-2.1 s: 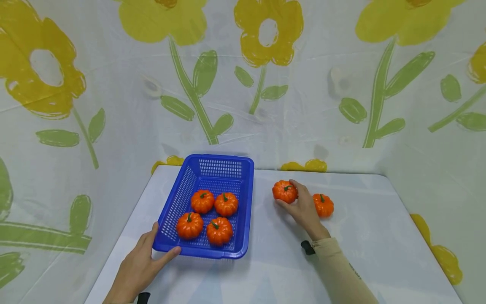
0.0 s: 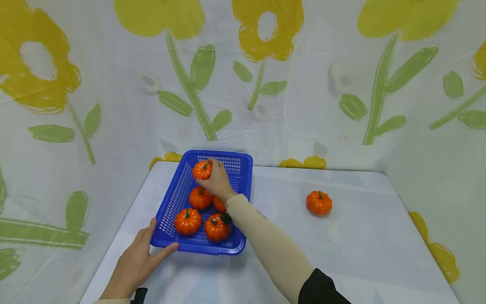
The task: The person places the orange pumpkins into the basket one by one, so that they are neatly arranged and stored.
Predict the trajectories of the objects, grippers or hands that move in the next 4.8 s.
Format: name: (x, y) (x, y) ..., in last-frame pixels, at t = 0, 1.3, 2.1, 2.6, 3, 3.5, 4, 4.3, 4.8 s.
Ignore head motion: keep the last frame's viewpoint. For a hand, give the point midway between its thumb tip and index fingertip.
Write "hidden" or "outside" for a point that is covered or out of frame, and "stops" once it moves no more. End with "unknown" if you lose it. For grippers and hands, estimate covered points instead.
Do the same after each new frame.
right hand: (200, 169) (207, 171) (208, 177) (208, 174) (205, 165) (208, 161) (228, 167) (242, 168) (264, 173)

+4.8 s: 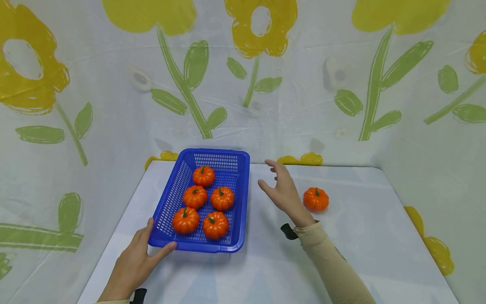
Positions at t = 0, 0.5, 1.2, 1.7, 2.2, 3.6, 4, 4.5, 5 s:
small orange pumpkin: (316, 199) (316, 199) (316, 199) (315, 198) (315, 199) (275, 179) (257, 170) (238, 162) (228, 162)
right hand: (260, 171) (293, 175) (315, 190) (315, 196) (315, 198) (275, 179) (256, 171) (236, 162) (225, 162)

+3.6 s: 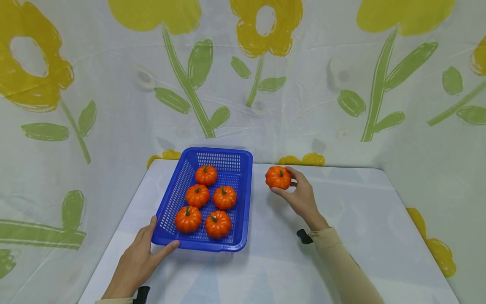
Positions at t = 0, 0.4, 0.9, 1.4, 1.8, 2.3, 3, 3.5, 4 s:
small orange pumpkin: (278, 178) (260, 170) (241, 161) (231, 161) (227, 167) (227, 172) (229, 176) stops
right hand: (277, 179) (259, 170) (239, 161) (228, 161) (224, 167) (224, 171) (224, 176) (224, 175) (239, 164)

